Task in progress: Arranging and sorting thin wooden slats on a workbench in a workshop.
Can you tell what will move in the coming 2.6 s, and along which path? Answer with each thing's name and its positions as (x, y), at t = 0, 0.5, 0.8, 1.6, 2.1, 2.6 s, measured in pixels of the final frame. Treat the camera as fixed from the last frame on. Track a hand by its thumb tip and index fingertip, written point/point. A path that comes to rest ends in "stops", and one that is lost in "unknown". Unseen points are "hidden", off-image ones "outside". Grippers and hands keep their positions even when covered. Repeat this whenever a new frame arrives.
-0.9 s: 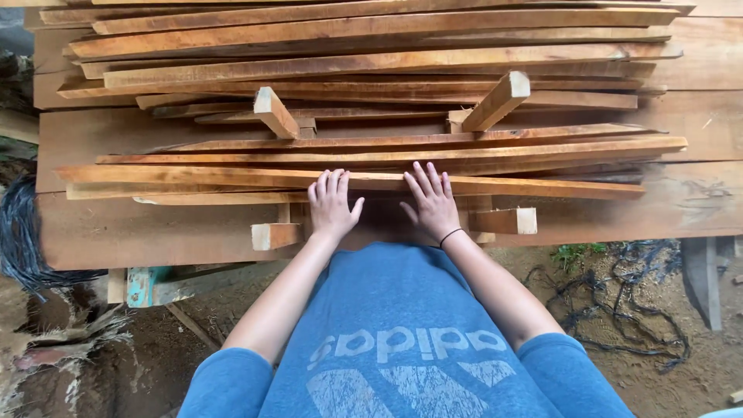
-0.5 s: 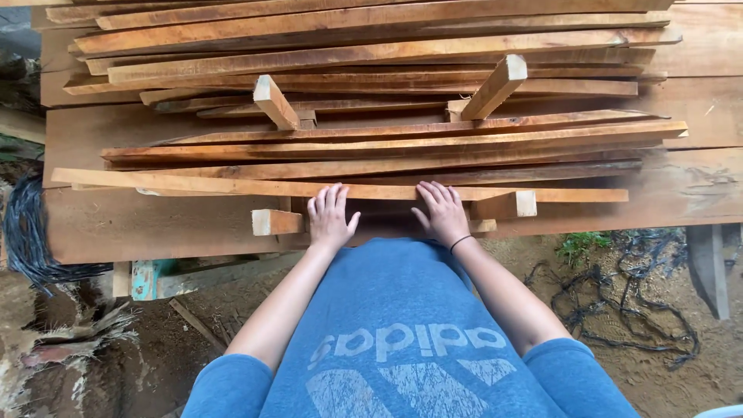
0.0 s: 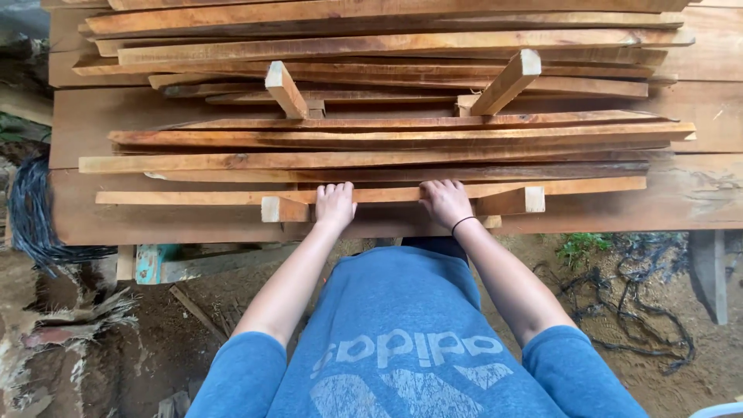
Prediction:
left hand: (354, 206)/(349, 188) (360, 208)/(351, 185) (359, 204)/(351, 187) (364, 192)/(359, 180) (368, 188)/(353, 179) (371, 190)/(353, 181)
right hand: (422, 204)/(423, 185) (422, 209)/(425, 183) (424, 202)/(425, 182) (424, 187)/(430, 175) (421, 186)/(434, 177) (418, 191)/(434, 179)

